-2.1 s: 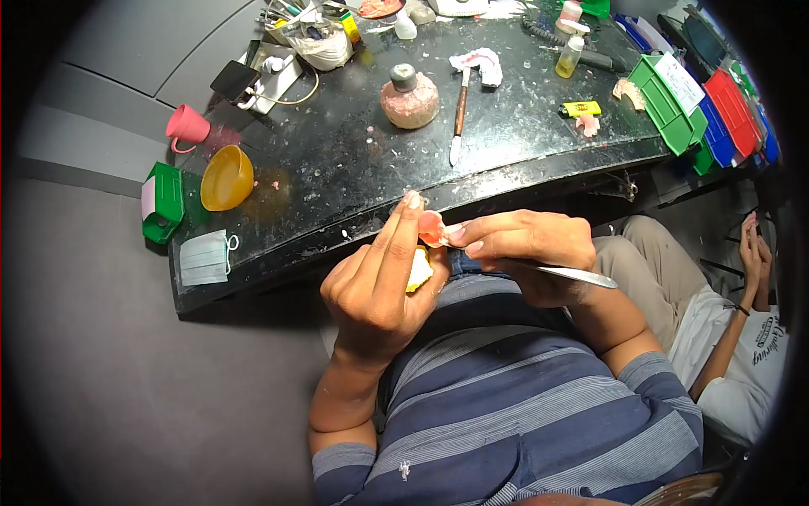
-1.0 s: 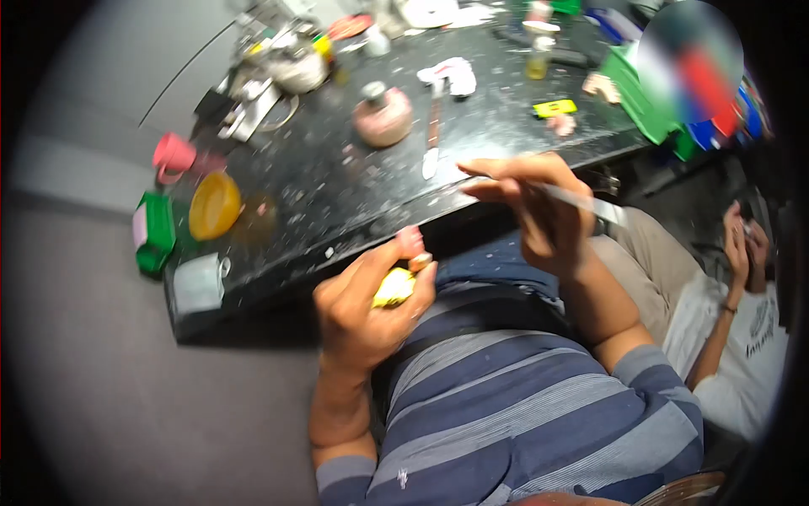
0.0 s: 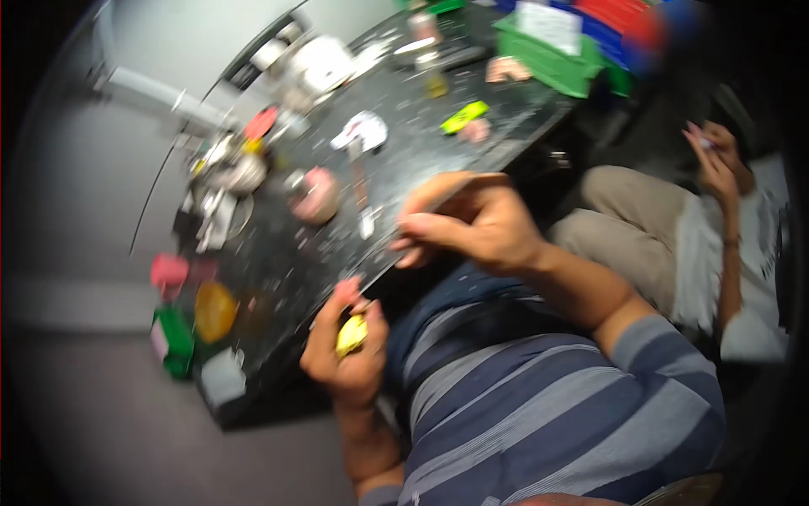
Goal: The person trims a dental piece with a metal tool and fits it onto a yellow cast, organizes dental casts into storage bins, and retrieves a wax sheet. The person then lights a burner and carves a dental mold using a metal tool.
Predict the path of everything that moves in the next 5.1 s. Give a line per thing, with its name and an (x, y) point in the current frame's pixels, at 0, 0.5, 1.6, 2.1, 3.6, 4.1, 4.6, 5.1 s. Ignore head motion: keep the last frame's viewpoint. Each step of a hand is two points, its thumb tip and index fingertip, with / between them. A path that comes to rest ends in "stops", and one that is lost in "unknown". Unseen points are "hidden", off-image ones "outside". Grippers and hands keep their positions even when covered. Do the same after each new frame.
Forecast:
pink partial denture: (349, 292) (348, 308) (348, 311) (358, 316) (344, 330) stops
yellow dental cast: (351, 334) (348, 346) (351, 350) (340, 349) (338, 371) (342, 366) stops
flat steel scalpel: (411, 227) (416, 280) (403, 274) (392, 265) (398, 297) (398, 287) stops
left hand: (370, 300)/(349, 281) (356, 316)/(333, 298) (362, 314)/(335, 306) (356, 320)/(338, 307) (368, 350)/(347, 321) (371, 340)/(345, 318) stops
right hand: (418, 220)/(406, 217) (388, 305)/(371, 298) (388, 291)/(373, 288) (386, 277)/(376, 288) (376, 327)/(363, 321) (380, 310)/(365, 309) stops

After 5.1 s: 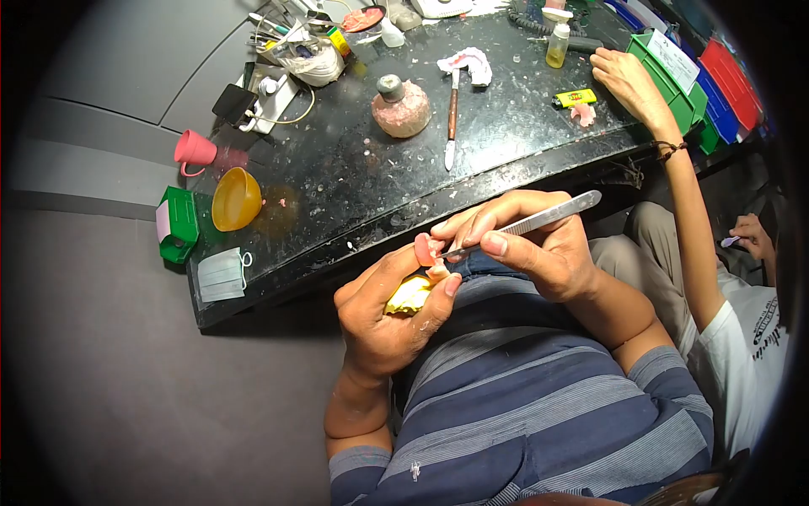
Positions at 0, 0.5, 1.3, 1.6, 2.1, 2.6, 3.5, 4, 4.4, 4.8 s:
pink partial denture: (427, 252) (422, 248) (454, 237) (467, 227) (515, 170) (487, 162) (487, 154) (492, 137) stops
yellow dental cast: (410, 293) (414, 290) (442, 282) (451, 278) (376, 209) (367, 191) (401, 261) (389, 252) (386, 238) (392, 220)
flat steel scalpel: (528, 224) (503, 200) (512, 133) stops
left hand: (454, 276)/(430, 239) (447, 265)/(430, 236) (473, 264)/(461, 236) (486, 260)/(469, 226) (368, 172)/(392, 172) (325, 186)/(360, 150) (370, 228)/(415, 235) (367, 263)/(367, 218) (355, 247)/(362, 196) (357, 227)/(367, 186)
right hand: (490, 241)/(472, 237) (516, 185)/(488, 210) (493, 243)/(462, 216) (485, 237)/(464, 223) (536, 153)/(516, 158) (494, 138)/(476, 141) (504, 163)/(500, 151) (591, 488)/(552, 480) outside/(617, 490) (644, 478)/(618, 470)

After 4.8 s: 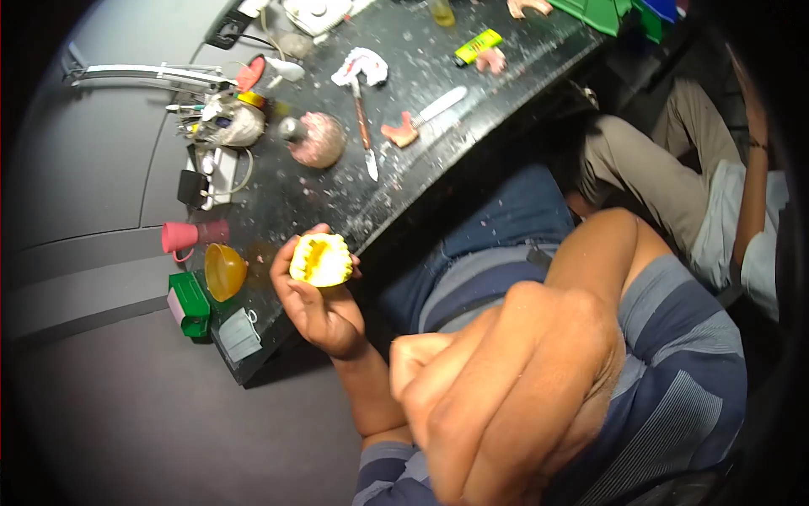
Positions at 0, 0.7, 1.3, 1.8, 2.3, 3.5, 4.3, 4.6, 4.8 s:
pink partial denture: (401, 130) (399, 134) (363, 286) (366, 275) (367, 273) (371, 280) (406, 207) (395, 199) (348, 194)
yellow dental cast: (321, 259) (321, 277) (352, 289) (357, 284) (357, 282) (358, 300) (393, 221) (389, 211) (342, 205)
left hand: (288, 281)/(292, 237) (276, 287)/(303, 242) (303, 256)/(353, 258) (308, 252)/(354, 246) (302, 259)/(356, 247) (314, 300)/(334, 269) (346, 236)/(384, 200) (339, 224)/(386, 185) (287, 221)/(334, 179)
right hand: outside (411, 148)/(397, 125) (387, 310)/(354, 308) (393, 293)/(357, 299) (409, 284)/(369, 293) (369, 283)/(366, 265) (408, 214)/(399, 191) (423, 225)/(398, 181) outside

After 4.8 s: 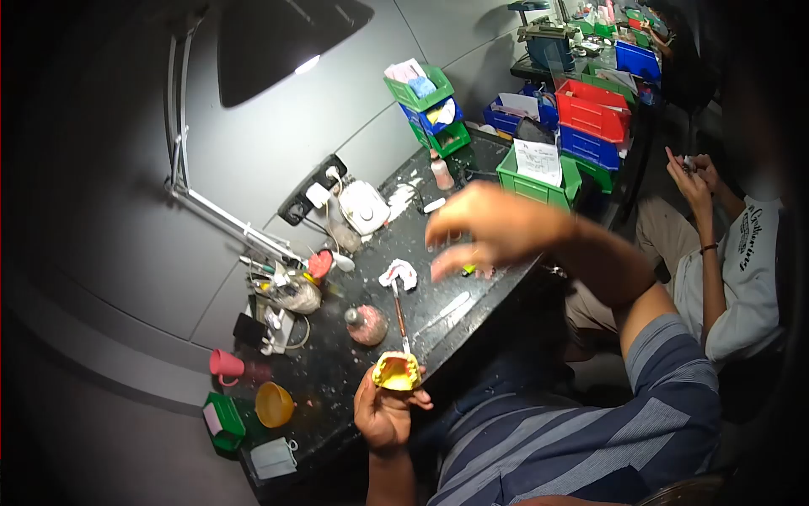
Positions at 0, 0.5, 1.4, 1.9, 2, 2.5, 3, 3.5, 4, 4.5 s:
pink partial denture: (397, 364) (304, 312) (366, 134) (389, 84) (397, 82) (418, 98) hidden hidden hidden hidden
yellow dental cast: (397, 371) (308, 315) (344, 131) (387, 85) (395, 84) (416, 100) (422, 100) hidden hidden hidden
green bin with blue cast and pink paper: (418, 86) (418, 84) (422, 38) (448, 27) (451, 28) (455, 29) (450, 34) (454, 29) stops
left hand: (362, 376)/(392, 355) (274, 318)/(303, 304) (321, 123)/(346, 129) (378, 73)/(385, 84) (388, 72)/(391, 82) (409, 89)/(404, 93) (420, 108)/(413, 93) (407, 89)/(408, 74) (402, 93)/(402, 77) (416, 96)/(417, 80)
right hand: (442, 270)/(439, 238) (449, 110)/(453, 104) (439, 27)/(447, 30) (465, 16)/(473, 21) (469, 17)/(476, 22) (473, 18)/(483, 23) (465, 22)/(477, 28) (471, 18)/(482, 23) stops

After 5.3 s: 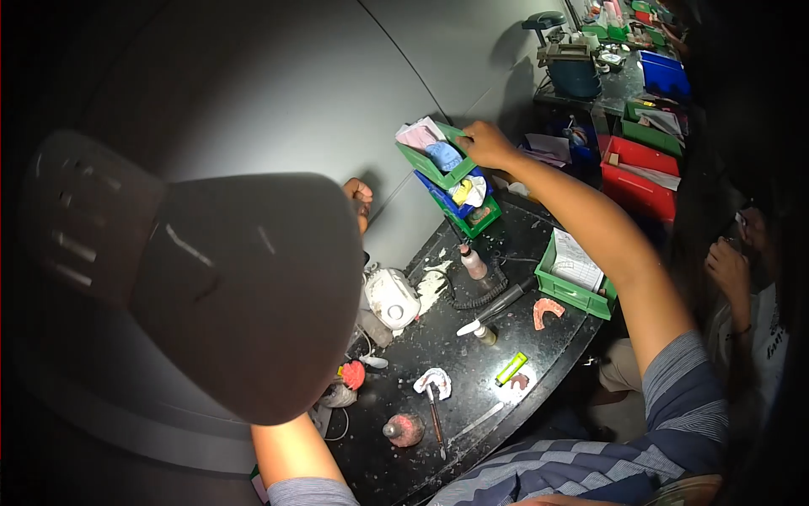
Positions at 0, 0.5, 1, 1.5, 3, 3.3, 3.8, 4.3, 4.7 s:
left hand: (356, 207)/(365, 193) (351, 299)/(351, 289) outside outside (293, 495)/(270, 481) (289, 498)/(270, 484) unknown

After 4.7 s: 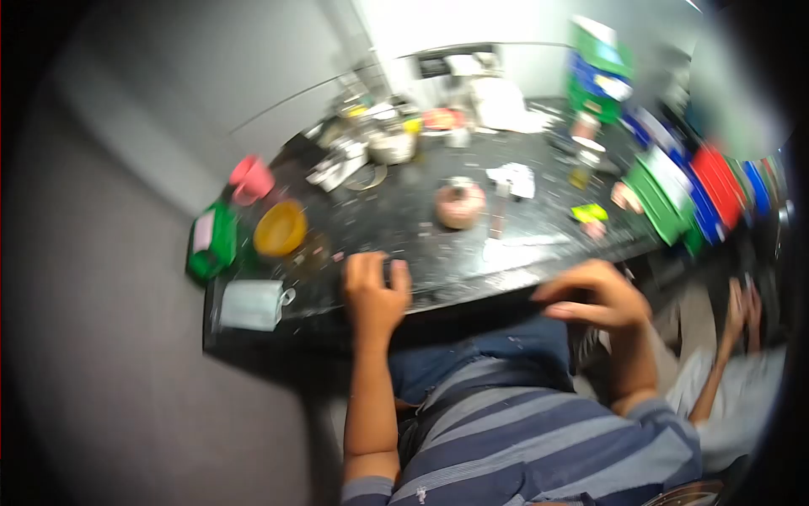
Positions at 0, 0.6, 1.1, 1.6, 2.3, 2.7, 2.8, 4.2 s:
left hand: (398, 257)/(382, 252) (471, 287)/(449, 247) (468, 254)/(436, 206) (420, 210)/(406, 176) (456, 230)/(445, 178) (460, 210)/(447, 181) (459, 213)/(447, 188) (421, 207)/(418, 177)
right hand: (555, 312)/(545, 296) (542, 333)/(563, 277) (600, 242)/(631, 202) (580, 234)/(577, 220) (516, 197)/(521, 177) (449, 185)/(455, 182) (450, 186)/(454, 183) (423, 191)/(447, 185)

